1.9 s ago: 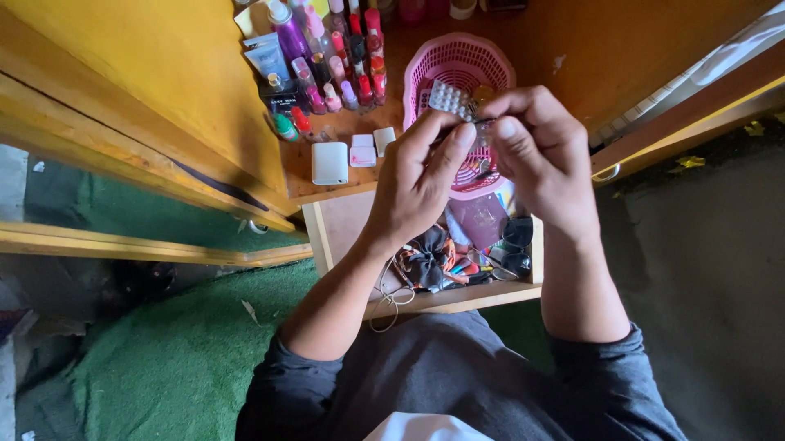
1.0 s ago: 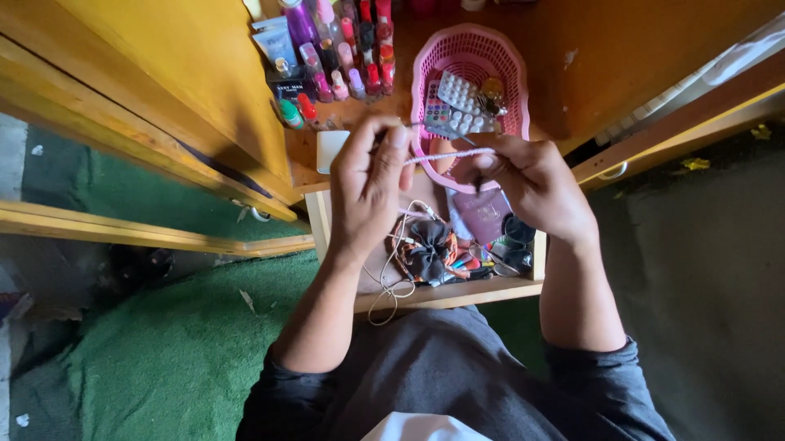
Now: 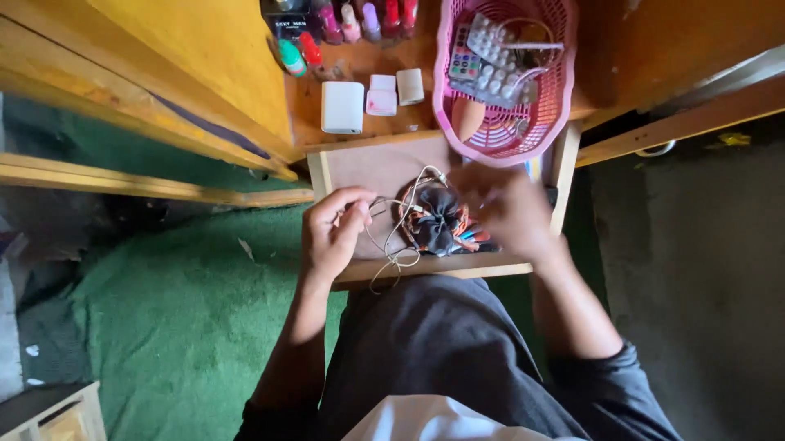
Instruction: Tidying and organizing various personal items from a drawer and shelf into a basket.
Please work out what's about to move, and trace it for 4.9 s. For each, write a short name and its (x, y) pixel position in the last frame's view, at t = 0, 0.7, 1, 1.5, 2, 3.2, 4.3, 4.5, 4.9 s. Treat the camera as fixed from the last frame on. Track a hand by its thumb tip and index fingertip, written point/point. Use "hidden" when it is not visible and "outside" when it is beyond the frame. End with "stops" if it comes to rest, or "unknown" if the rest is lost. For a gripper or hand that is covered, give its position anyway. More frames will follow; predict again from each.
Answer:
beige charging cable: (395, 239) (395, 239) (417, 237) (398, 194) (414, 222) (419, 231) (446, 228) (449, 229) (422, 210)
black hair tie: (375, 208) (397, 188) hidden hidden hidden hidden hidden hidden hidden
left hand: (364, 204)/(376, 195) (403, 195)/(410, 191) (425, 195)/(434, 181) (427, 223)/(415, 226) (416, 222)/(419, 219) (412, 199)/(417, 204) (428, 240)/(436, 233) (427, 249)/(428, 257) (438, 207)/(432, 195)
right hand: (466, 201)/(457, 192) (413, 199)/(408, 193) (431, 199)/(421, 187) (423, 213)/(407, 212) (413, 230)/(410, 245) (440, 208)/(424, 215) (542, 140)/(505, 159) (508, 140)/(485, 168) (440, 174)/(433, 185)

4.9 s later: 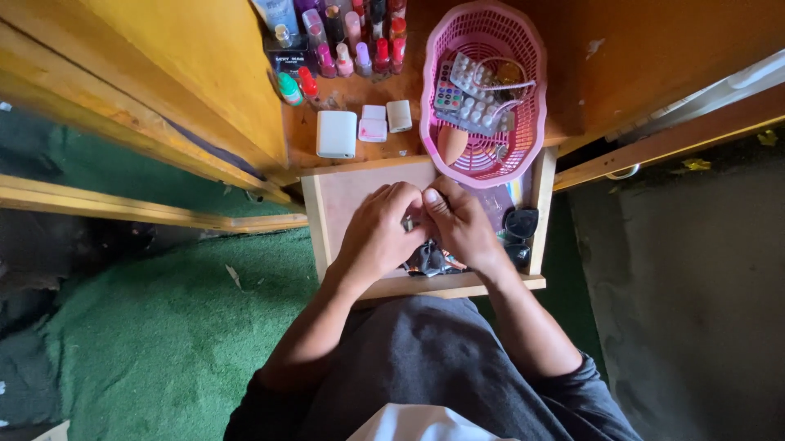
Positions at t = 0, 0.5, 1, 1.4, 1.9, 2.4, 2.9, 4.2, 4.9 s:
beige charging cable: (411, 224) (384, 252) (474, 230) (466, 232) (518, 204) (458, 206) (419, 223) (443, 189) (445, 248)
left hand: (426, 222)/(420, 211) (368, 189)/(365, 186) (353, 225)/(360, 228) (459, 258)/(466, 260) (407, 229)/(414, 224) (361, 205)/(379, 185) (308, 196)/(366, 198) (335, 206)/(315, 175) (439, 239)/(445, 209)
right hand: (427, 192)/(420, 203) (433, 226)/(440, 230) (621, 208)/(605, 208) (513, 196)/(536, 196) (698, 179)/(677, 170) (692, 181)/(668, 179) (550, 212)/(580, 195) (676, 180)/(665, 214) (476, 213)/(470, 227)

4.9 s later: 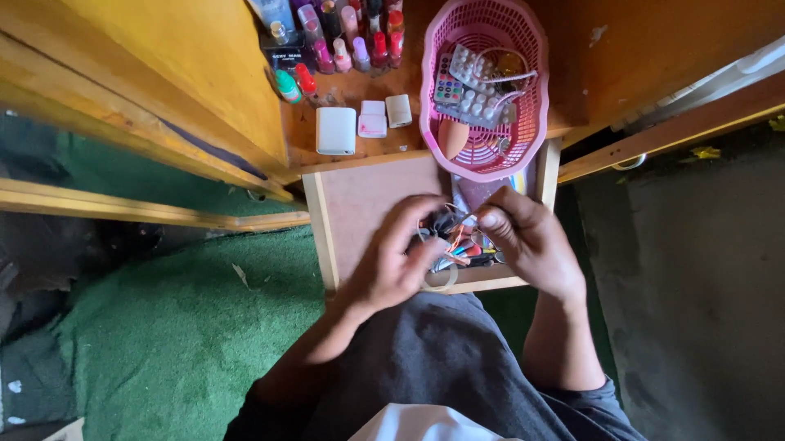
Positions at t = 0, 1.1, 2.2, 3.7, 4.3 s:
beige charging cable: (446, 245) (459, 219) (435, 199) (458, 208) (486, 230)
left hand: (440, 236)/(446, 206) (457, 234)/(466, 232) (431, 201)/(426, 206) (452, 216)/(451, 200) (467, 246)/(467, 244)
right hand: (478, 209)/(472, 223) (529, 147)/(508, 153) (446, 191)/(428, 206) (514, 160)/(473, 182) (541, 145)/(514, 176)

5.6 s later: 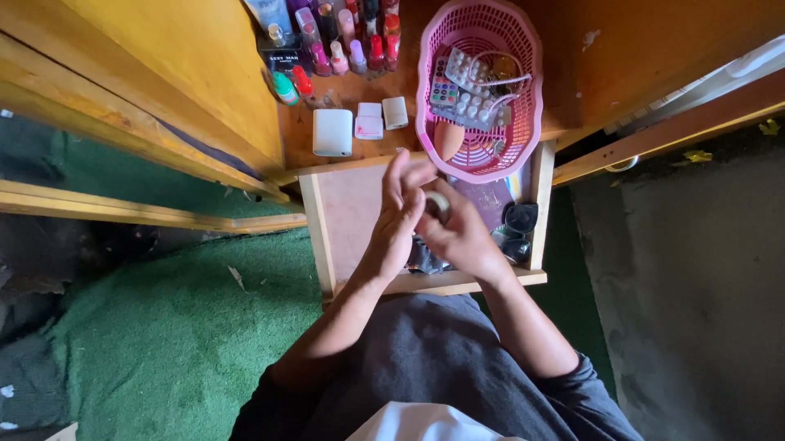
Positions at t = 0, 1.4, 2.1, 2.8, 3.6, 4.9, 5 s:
beige charging cable: (437, 205) (476, 205) (482, 230) (489, 224) (538, 217) (561, 179) (545, 171)
black hair tie: hidden (491, 220) hidden hidden (542, 216) (562, 185) (546, 178)
left hand: (418, 192)/(400, 149) (464, 232)/(457, 251) (516, 243)/(506, 217) (488, 205)/(496, 200) (494, 141)/(500, 149) (515, 162)/(506, 161) (505, 176)/(494, 181)
right hand: (414, 220)/(410, 204) (449, 201)/(433, 213) (474, 249)/(480, 238) (489, 236)/(480, 219) (547, 237)/(540, 228) (546, 197)/(534, 198) (530, 190)/(521, 196)

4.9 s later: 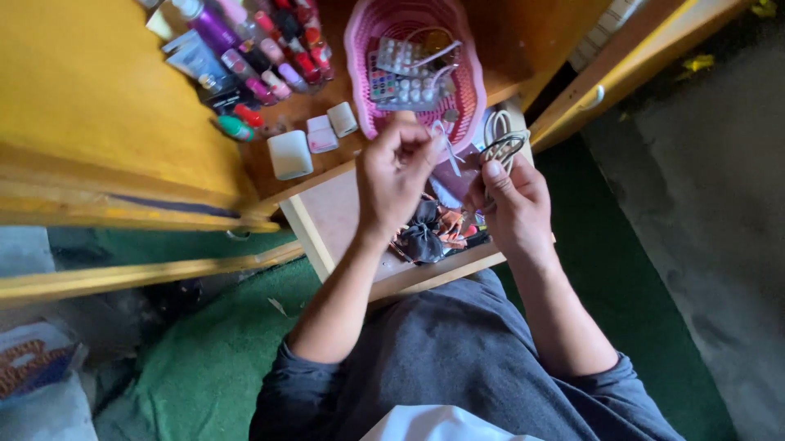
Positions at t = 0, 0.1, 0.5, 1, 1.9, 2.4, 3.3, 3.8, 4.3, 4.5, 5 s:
beige charging cable: (499, 141) (479, 138) (454, 141) (429, 180) (429, 183) (421, 186) (433, 163) (442, 158) (406, 170) (418, 161) (392, 179)
black hair tie: (502, 147) (482, 145) (451, 150) (424, 186) (416, 193) hidden hidden hidden hidden hidden hidden
short white tie: (446, 146) (441, 159) (419, 186) (407, 182) hidden hidden (383, 184) (397, 183) (405, 210) (410, 200) (412, 204)
left hand: (443, 138)/(435, 141) (436, 156)/(427, 163) (422, 216)/(416, 216) (394, 180)/(407, 184) (408, 195)/(413, 190) (405, 188)/(408, 173) (399, 181)/(400, 172) (388, 187)/(389, 181) (401, 196)/(401, 196) (398, 204)/(399, 203) (394, 199)/(391, 199)
right hand: (488, 164)/(480, 168) (469, 161)/(465, 169) (433, 155)/(442, 154) (409, 192)/(416, 184) (408, 199)/(412, 189) (403, 201)/(408, 190) (415, 184)/(418, 178) (432, 170)/(435, 168) (402, 185)/(408, 183) (418, 164)/(417, 171) (393, 198)/(381, 149)

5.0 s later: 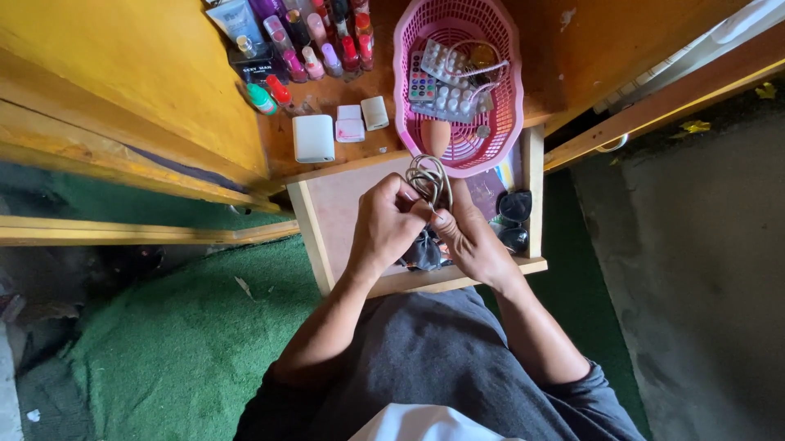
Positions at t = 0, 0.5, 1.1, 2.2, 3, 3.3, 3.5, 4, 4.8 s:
pink plastic basket: (457, 82) (457, 82) (457, 82) (457, 82) (457, 82) (457, 82) (457, 82) (457, 82) (492, 105)
beige charging cable: (429, 184) (448, 179) (422, 214) (433, 190) (445, 208) (433, 196) (422, 191) (384, 198) (377, 218)
thin pink band: (483, 71) (483, 71) (483, 71) (483, 71) (483, 71) (483, 71) (483, 71) (483, 71) (525, 89)
black hair tie: hidden (430, 202) hidden (407, 203) hidden hidden hidden hidden hidden
left hand: (423, 204)/(418, 203) (427, 209)/(424, 209) (428, 184)/(430, 186) (429, 220)/(424, 227) (445, 217)/(448, 222) (434, 216)/(459, 200) (405, 224)/(431, 234) (397, 202)/(400, 191) (400, 213)/(391, 204)
right hand: (433, 205)/(428, 152) (452, 184)/(439, 194) (419, 230)/(424, 187) (453, 201)/(446, 193) (440, 224)/(436, 200) (456, 208)/(444, 193) (448, 202)/(437, 198) (402, 231)/(402, 206) (500, 185)/(510, 173)

